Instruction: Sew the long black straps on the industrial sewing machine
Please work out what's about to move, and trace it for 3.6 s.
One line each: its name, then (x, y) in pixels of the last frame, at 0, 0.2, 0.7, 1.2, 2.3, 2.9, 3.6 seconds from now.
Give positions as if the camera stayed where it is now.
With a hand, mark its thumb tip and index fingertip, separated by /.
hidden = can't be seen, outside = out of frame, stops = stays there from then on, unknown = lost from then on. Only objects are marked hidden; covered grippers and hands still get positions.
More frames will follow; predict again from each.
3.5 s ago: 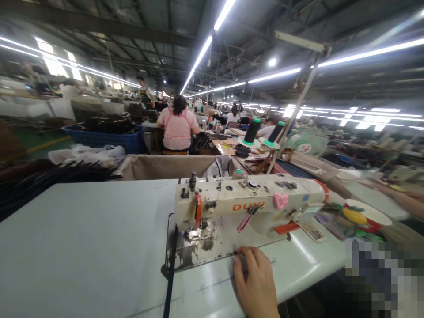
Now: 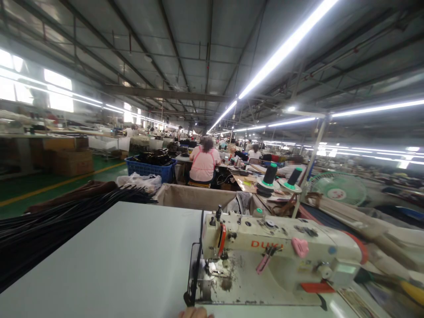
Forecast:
metal bobbin with black thread: (272, 224) (272, 224) (272, 224) (272, 224) (233, 273) outside outside
metal bobbin case: hidden hidden (210, 317) hidden (188, 289) outside hidden

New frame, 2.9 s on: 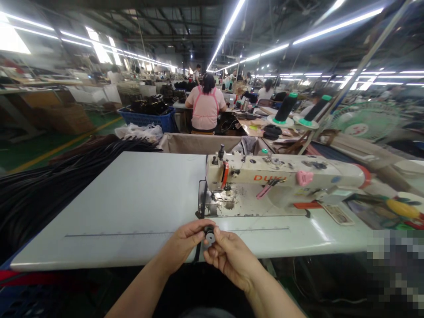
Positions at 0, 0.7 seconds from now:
metal bobbin with black thread: (210, 237) (204, 227)
right hand: (217, 225)/(207, 241) (215, 228)/(219, 243)

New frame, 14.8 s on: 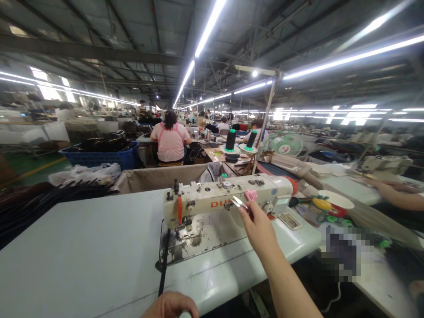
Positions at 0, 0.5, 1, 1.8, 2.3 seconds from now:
pink thread snips: (241, 204) (230, 189) (221, 229) (197, 279) (212, 274)
metal bobbin with black thread: hidden hidden (196, 289) (178, 243) (149, 255)
right hand: (241, 207)/(242, 210) (233, 191)/(236, 197) (222, 231)/(226, 243) (197, 280)/(205, 293) (197, 274)/(198, 292)

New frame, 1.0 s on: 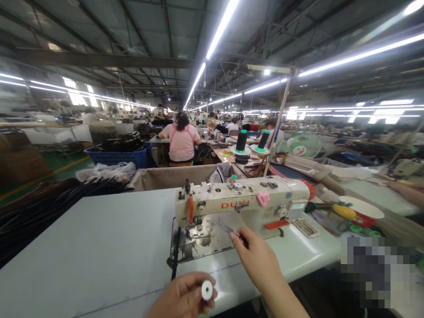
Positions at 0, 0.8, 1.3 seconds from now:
pink thread snips: (232, 231) (207, 280) (223, 276)
metal bobbin with black thread: (207, 290) (190, 242) (163, 252)
left hand: (204, 285)/(213, 283) (188, 242)/(191, 239) (160, 256)/(167, 248)
right hand: (233, 233)/(237, 246) (207, 281)/(215, 295) (208, 274)/(209, 293)

